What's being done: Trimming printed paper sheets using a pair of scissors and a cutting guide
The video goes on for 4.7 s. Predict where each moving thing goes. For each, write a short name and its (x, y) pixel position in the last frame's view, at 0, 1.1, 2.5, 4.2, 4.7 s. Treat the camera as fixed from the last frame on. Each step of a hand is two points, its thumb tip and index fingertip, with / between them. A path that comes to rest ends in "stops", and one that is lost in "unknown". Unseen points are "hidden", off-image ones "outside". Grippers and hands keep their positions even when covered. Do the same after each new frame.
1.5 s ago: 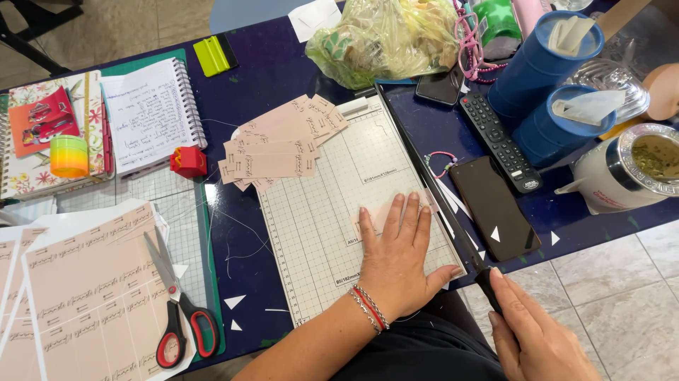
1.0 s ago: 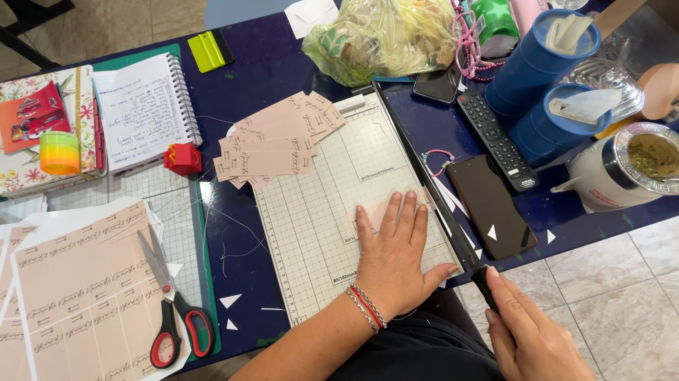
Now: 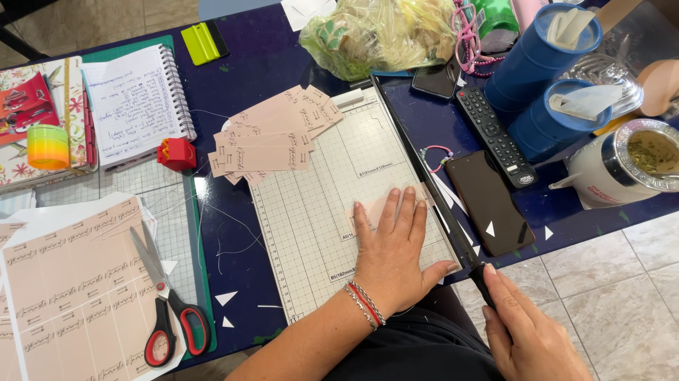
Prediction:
small pink printed card: (386, 211) (383, 210) (266, 124) stops
left hand: (458, 264)/(421, 199) (455, 261)/(427, 197) (383, 201)/(358, 147) outside outside
right hand: (490, 316)/(489, 269) (481, 311)/(484, 271) (478, 290)/(484, 249) unknown

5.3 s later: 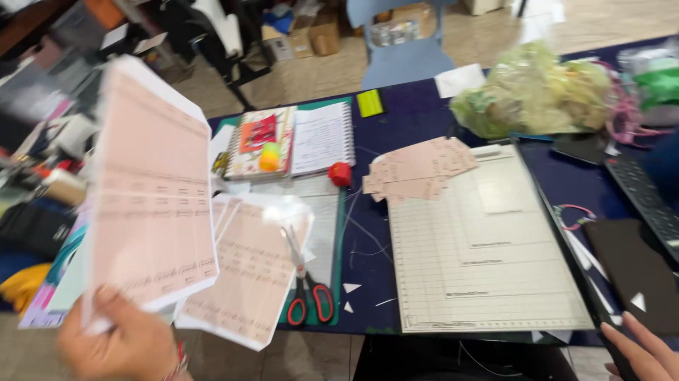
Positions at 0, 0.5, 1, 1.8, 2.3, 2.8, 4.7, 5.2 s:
pink printed sheet with white border: (157, 196) (432, 288) (466, 292) (471, 282) (471, 282) (471, 279) (471, 253) (470, 256)
paper cutter blade arm with black handle: (571, 254) (648, 255) (649, 236) (656, 231) (663, 233) (654, 239) (654, 239) (637, 252)
left hand: (104, 289)/(90, 296) (347, 246)/(345, 243) (472, 236)/(479, 214) (493, 243)/(505, 196) (442, 366)/(460, 358) (480, 297)/(499, 295) (447, 313)/(452, 277) (560, 295)/(523, 206)
right hand: (619, 370)/(602, 330) outside outside outside outside (541, 370)/(542, 311) unknown

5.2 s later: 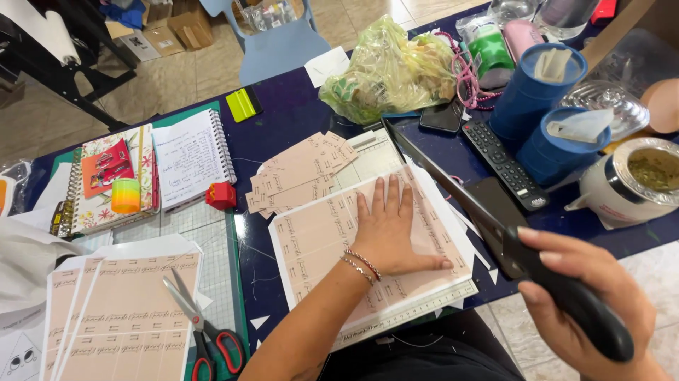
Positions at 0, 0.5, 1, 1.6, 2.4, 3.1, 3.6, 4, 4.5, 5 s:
pink printed sheet with white border: (368, 252) (366, 240) (365, 237) (362, 238) (361, 236) (362, 237) (362, 235) (361, 236) (363, 240) (369, 274)
paper cutter blade arm with black handle: (491, 231) (468, 226) (460, 230) (457, 231) (458, 229) (459, 234) (459, 234) (457, 235) (451, 237) (478, 257)
left hand: (451, 267)/(407, 185) (447, 269)/(404, 186) (446, 268)/(404, 185) (445, 267)/(403, 186) (446, 267)/(403, 185) (446, 266)/(403, 186) (447, 267)/(403, 185) (447, 269)/(406, 184) (447, 269)/(408, 184) (443, 269)/(405, 201)
right hand: (527, 288)/(551, 261) (505, 291)/(510, 282) (498, 301)/(503, 297) (496, 301)/(502, 297) (498, 301)/(504, 296) (500, 301)/(508, 302) (500, 302)/(509, 303) (497, 304)/(507, 307) (488, 318)/(498, 316) (507, 291)/(510, 286)

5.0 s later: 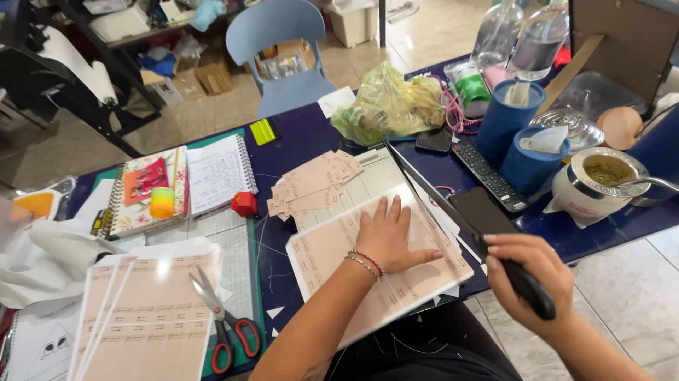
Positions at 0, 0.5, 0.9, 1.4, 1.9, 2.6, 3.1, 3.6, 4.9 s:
pink printed sheet with white border: (377, 262) (388, 308) (386, 269) (387, 256) (379, 240) (373, 236) stops
paper cutter blade arm with black handle: (464, 226) (467, 223) (471, 219) (469, 213) (464, 211) (462, 218) (461, 218) (461, 218) (457, 223)
left hand: (440, 256)/(407, 205) (405, 320)/(371, 279) (398, 307)/(361, 267) (441, 269)/(411, 216) (449, 252)/(414, 188) (445, 252)/(411, 186) (453, 262)/(409, 184) stops
right hand: (491, 260)/(493, 254) (494, 238)/(498, 239) (494, 240)/(497, 239) (492, 236)/(497, 234) (493, 243)/(499, 244) (496, 255)/(504, 255) (493, 257)/(502, 257) (493, 256)/(500, 258) (492, 267)/(499, 269)

